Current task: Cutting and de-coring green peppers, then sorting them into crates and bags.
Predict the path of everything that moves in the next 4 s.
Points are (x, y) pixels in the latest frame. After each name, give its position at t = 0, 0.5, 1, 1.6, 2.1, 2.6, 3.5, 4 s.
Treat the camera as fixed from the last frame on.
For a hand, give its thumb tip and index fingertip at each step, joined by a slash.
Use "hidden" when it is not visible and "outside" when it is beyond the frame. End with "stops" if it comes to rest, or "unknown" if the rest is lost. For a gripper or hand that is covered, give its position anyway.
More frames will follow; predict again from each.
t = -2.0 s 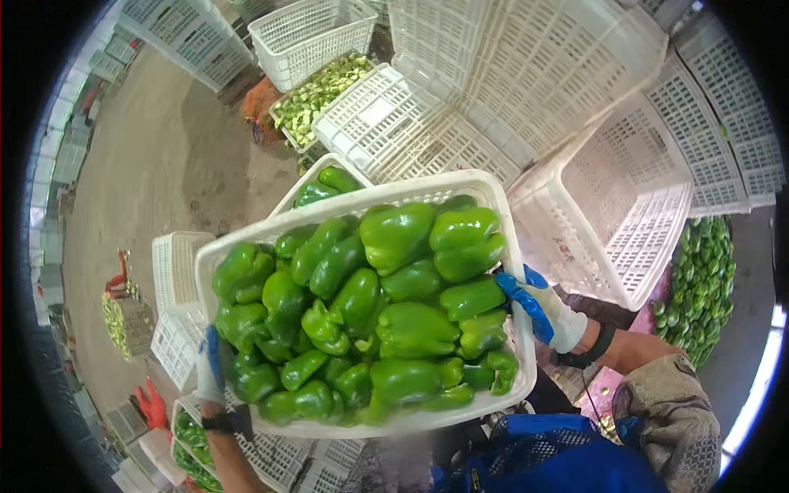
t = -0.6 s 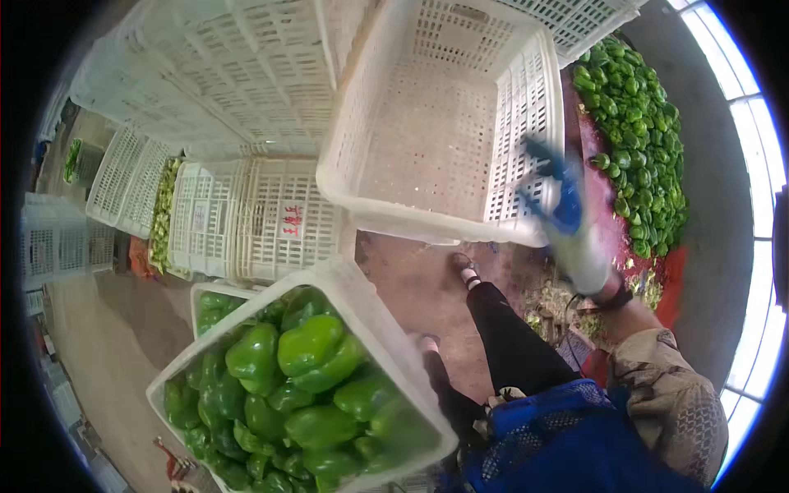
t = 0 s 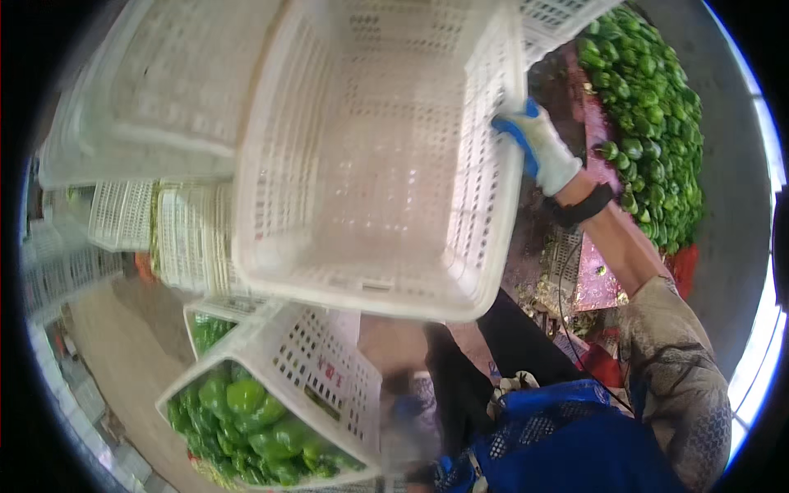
empty white plastic crate: (382, 154) (452, 203) (538, 237) (513, 206) stops
wooden folding stool with dark seat: hidden hidden hidden (593, 335) (579, 343) (570, 350) (575, 341) (575, 346)
left hand: (401, 421)/(399, 410) (448, 397)/(439, 376) (490, 336)/(502, 331) (505, 296)/(500, 290) (485, 287)/(483, 285) (534, 303)/(534, 299) (576, 280)/(573, 279) (596, 275)/(600, 278)
right hand: (480, 122)/(481, 108) (584, 280)/(590, 247) (607, 271)/(615, 255) (550, 284)/(548, 276) (552, 353)/(558, 346) (542, 336)/(539, 333) (550, 347)/(548, 343) (541, 364)/(539, 363)

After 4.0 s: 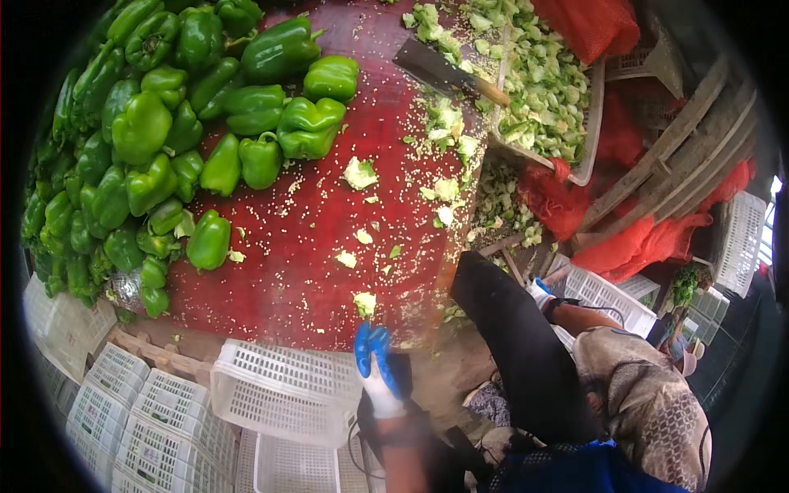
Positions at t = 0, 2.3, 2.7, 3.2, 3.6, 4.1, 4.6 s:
red mesh bag: hidden (365, 248) (358, 291) (381, 214) (339, 141) (390, 148) (457, 26)
left hand: (369, 344)/(377, 338) (356, 345)/(354, 312) (310, 417)/(297, 398) (322, 405)/(310, 392) (324, 396)/(316, 382) (335, 350)/(332, 338) (336, 339)/(335, 325)
right hand: (523, 301)/(521, 293) (372, 271)/(327, 205) (395, 349)/(370, 367) (378, 256)/(341, 278) (336, 210)/(317, 210) (405, 203)/(390, 206) (468, 71)/(443, 53)

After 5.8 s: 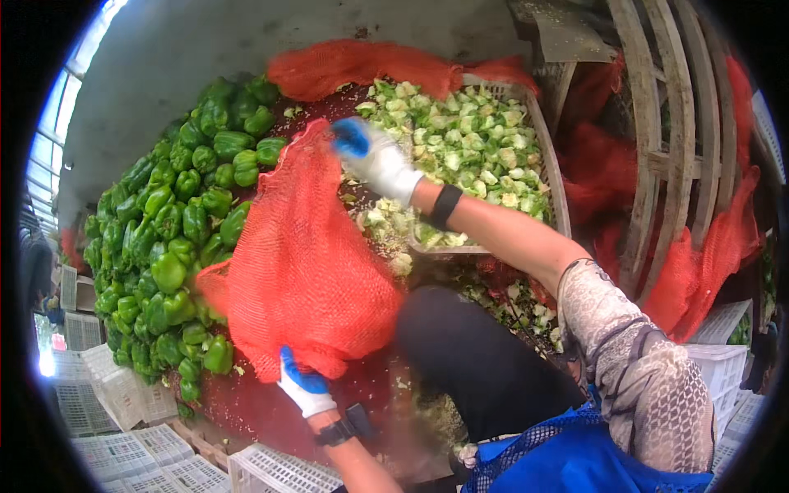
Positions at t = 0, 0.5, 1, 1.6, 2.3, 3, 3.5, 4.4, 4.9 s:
red mesh bag: (300, 265) (303, 320) (294, 364) (288, 329) (307, 297) (340, 251) (362, 170) (370, 175) (370, 175)
cleaver with wooden handle: hidden (392, 171) (321, 263) (211, 451) (265, 465) (283, 442) (301, 414) (289, 420) (254, 294)
left hand: (283, 350)/(279, 335) (267, 409)/(259, 397) (249, 433)/(233, 424) (229, 447)/(226, 417) (262, 467)/(256, 454) (268, 449)/(267, 435) (303, 419)/(303, 408) (291, 422)/(289, 406) (293, 451)/(282, 431)
right hand: (332, 164)/(331, 145) (425, 165)/(418, 151) (374, 158)/(365, 144) (264, 433)/(246, 416) (351, 256)/(337, 253) (390, 255)/(369, 263) (330, 122)/(305, 100) (315, 412)/(304, 389) (282, 318)/(280, 310)

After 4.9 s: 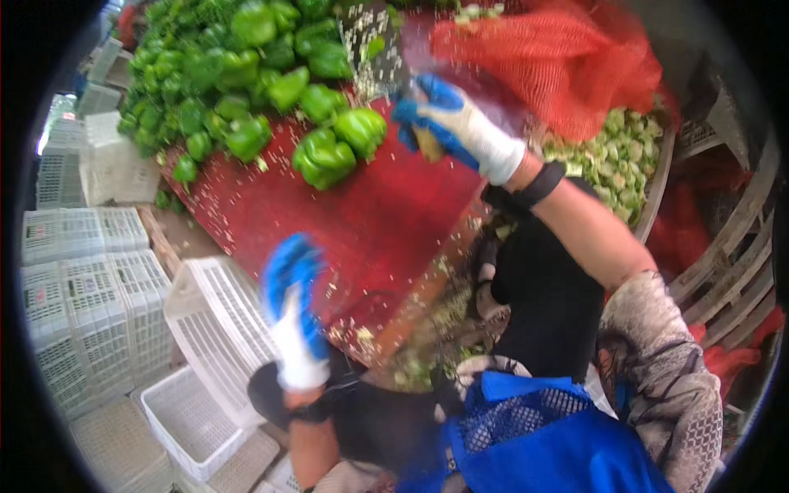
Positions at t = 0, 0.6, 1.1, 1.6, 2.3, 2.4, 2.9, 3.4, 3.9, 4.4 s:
cleaver with wooden handle: (385, 68) (458, 127) (467, 130) (491, 107) (459, 108) (452, 102) (432, 98) (415, 102) (433, 117) (397, 38)
right hand: (399, 112)/(394, 106) (431, 87)/(429, 91) (421, 77)/(419, 76) (480, 114)/(460, 75) (435, 96)/(433, 78) (429, 92)/(428, 76) (408, 83)/(410, 76) (391, 84)/(393, 81) (378, 77)/(382, 86) (429, 77)/(429, 61)

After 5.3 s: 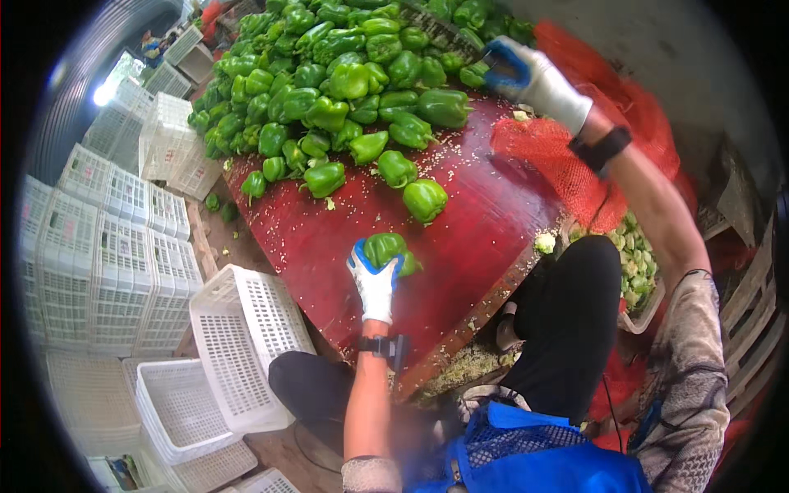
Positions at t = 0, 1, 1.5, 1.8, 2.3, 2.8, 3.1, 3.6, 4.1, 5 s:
cleaver with wooden handle: (450, 35) (405, 237) (387, 270) (379, 282) (388, 277) (386, 277) (423, 190) (422, 205) (415, 223) (391, 196)
large lobed green pepper: (386, 253) (384, 282) (385, 282) (385, 282) (384, 279) (369, 297) (372, 296) (367, 299) (375, 292) (370, 297)
round light green pepper: (424, 200) (424, 200) (424, 200) (424, 200) (424, 200) (424, 200) (424, 200) (414, 212) (411, 238) (410, 242)
left hand: (400, 260)/(364, 239) (396, 301)/(356, 280) (370, 312)/(348, 300) (361, 305)/(354, 299) (376, 285)/(364, 283) (348, 310)/(341, 303) (349, 307)/(346, 299) stops
right hand: (493, 86)/(489, 52) (445, 290)/(449, 272) (421, 312)/(423, 291) (415, 318)/(411, 293) (415, 308)/(413, 282) (412, 309)/(414, 285) (446, 234)/(455, 210) (448, 240)/(452, 229) (446, 251)/(448, 235) (415, 212)/(418, 207)

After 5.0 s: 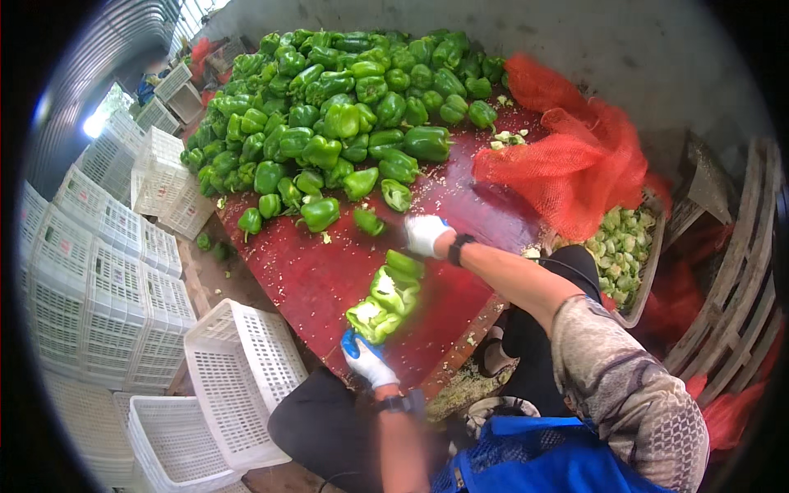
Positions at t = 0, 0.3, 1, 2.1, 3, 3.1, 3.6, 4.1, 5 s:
cleaver with wooden handle: (388, 224) (392, 166) (396, 166) (420, 196) (448, 124) (451, 126) (441, 142) (422, 157) (451, 159)
small green pepper: (394, 195) (411, 188) (411, 188) (411, 188) (411, 188) (411, 188) (411, 188) hidden hidden
dark green pepper: (398, 166) (398, 166) (398, 166) (407, 177) (376, 200) stops
large dark green pepper: (427, 143) (427, 143) (427, 143) (427, 143) (427, 143) (427, 143) (426, 150) (389, 171) (431, 189)
left hand: (356, 335)/(353, 328) (357, 338)/(353, 330) (359, 337)/(356, 328) (358, 337)/(355, 329) (355, 339)/(353, 330) (354, 339)/(353, 330) (327, 326)/(310, 319) (383, 180)/(368, 173) (426, 206)/(400, 186)
right hand: (411, 238)/(414, 234) (416, 198)/(423, 182) (411, 189)/(413, 189) (439, 224)/(448, 218) (446, 154)/(451, 148) (453, 160)/(458, 155) (457, 164)/(461, 156) (439, 181)/(442, 182) (471, 195)/(475, 183)

